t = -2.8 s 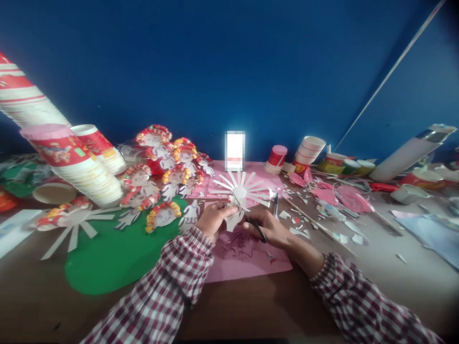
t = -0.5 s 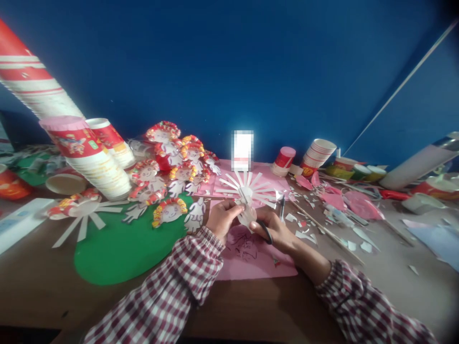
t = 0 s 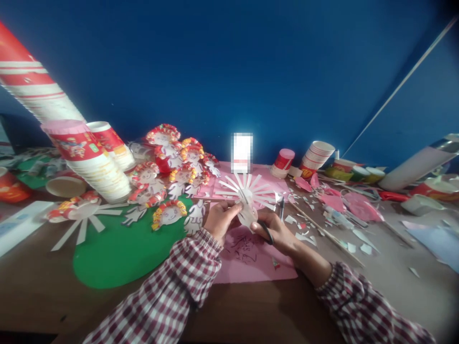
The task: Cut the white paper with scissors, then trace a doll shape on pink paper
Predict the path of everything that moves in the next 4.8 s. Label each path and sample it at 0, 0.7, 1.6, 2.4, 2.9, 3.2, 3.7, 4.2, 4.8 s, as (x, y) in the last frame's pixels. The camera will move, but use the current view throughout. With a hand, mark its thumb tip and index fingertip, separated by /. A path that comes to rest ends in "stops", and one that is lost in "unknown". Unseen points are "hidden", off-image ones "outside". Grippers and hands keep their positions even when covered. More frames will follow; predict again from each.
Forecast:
left hand: (246, 204)/(243, 206) (247, 205)/(244, 210) (247, 209)/(242, 215) (250, 207)/(242, 216) (247, 207)/(244, 208) (248, 205)/(244, 211) stops
right hand: (250, 226)/(256, 233) (253, 223)/(254, 232) (254, 222)/(250, 232) (252, 222)/(254, 238) (252, 223)/(254, 234) (262, 225)/(252, 233) (258, 225)/(251, 231) (255, 227)/(254, 236) (250, 230)/(254, 239)

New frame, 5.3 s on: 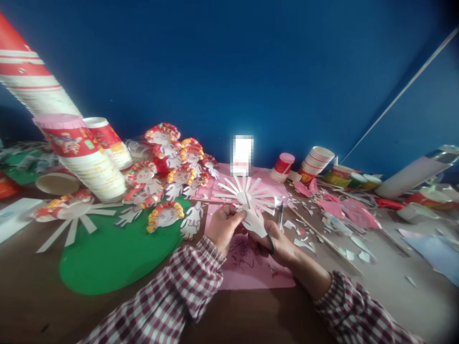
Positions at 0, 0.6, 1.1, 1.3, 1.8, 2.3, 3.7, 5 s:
black-handled scissors: (260, 226) (260, 226) (260, 225) (260, 225) (260, 225) (262, 216) (263, 218) (260, 220)
small white paper doll cutout: (253, 220) (252, 219) (253, 219) (253, 219) (253, 218) (247, 215) (248, 217) (237, 206)
left hand: (247, 211)/(242, 216) (247, 210)/(243, 216) (247, 210)/(243, 215) (248, 210)/(244, 215) (248, 210)/(243, 215) (241, 206)/(238, 208) (248, 212)/(246, 212) (235, 203)/(233, 202)
right hand: (247, 234)/(255, 246) (246, 234)/(254, 247) (245, 233)/(254, 246) (246, 232)/(254, 246) (245, 232)/(254, 244) (255, 219)/(257, 226) (252, 227)/(252, 214) (253, 223)/(247, 220)

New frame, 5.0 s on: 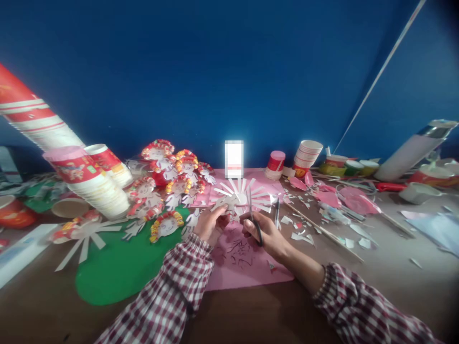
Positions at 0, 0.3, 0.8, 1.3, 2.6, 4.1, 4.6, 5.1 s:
small white paper doll cutout: (229, 208) (234, 207) (235, 208) (238, 209) (239, 215) (238, 207) stops
left hand: (228, 205)/(226, 205) (233, 208)/(230, 206) (239, 211)/(236, 207) (240, 213)/(237, 208) (244, 215)/(241, 215) (238, 210)/(237, 210) (240, 211)/(237, 213) (238, 210)/(234, 213)
right hand: (244, 222)/(241, 220) (243, 224)/(240, 223) (243, 225)/(244, 229) (243, 226)/(245, 228) (244, 224)/(246, 229) (244, 224)/(248, 232) (244, 226)/(249, 232) (244, 227)/(244, 231)

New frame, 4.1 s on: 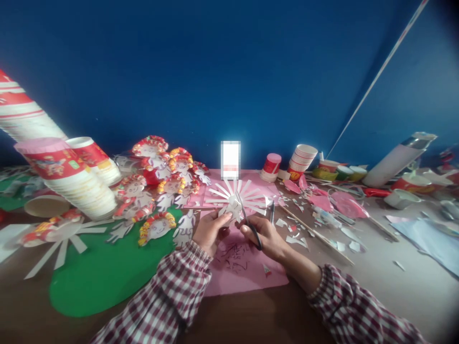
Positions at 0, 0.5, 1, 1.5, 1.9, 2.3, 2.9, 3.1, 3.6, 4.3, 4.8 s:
left hand: (235, 212)/(233, 213) (236, 213)/(233, 216) (234, 213)/(230, 215) (233, 213)/(228, 215) (232, 215)/(227, 217) (234, 216)/(227, 219) (233, 216)/(226, 218) (231, 214)/(227, 216) (226, 205)/(231, 208) (245, 208)/(242, 210) (243, 206)/(241, 217)

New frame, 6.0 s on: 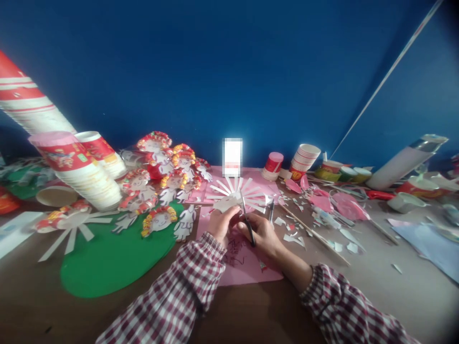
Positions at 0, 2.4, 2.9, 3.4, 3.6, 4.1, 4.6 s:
black-handled scissors: (246, 220) (256, 217) (256, 217) (255, 213) (254, 213) (250, 211) (244, 216)
small white paper doll cutout: (227, 204) (242, 204) (242, 205) (241, 202) (239, 202) (234, 198) (227, 204)
right hand: (238, 226)/(238, 228) (249, 216)/(248, 224) (249, 216)/(248, 224) (249, 214)/(249, 226) (249, 211)/(249, 226) (242, 218)/(243, 223) (238, 226)/(237, 227)

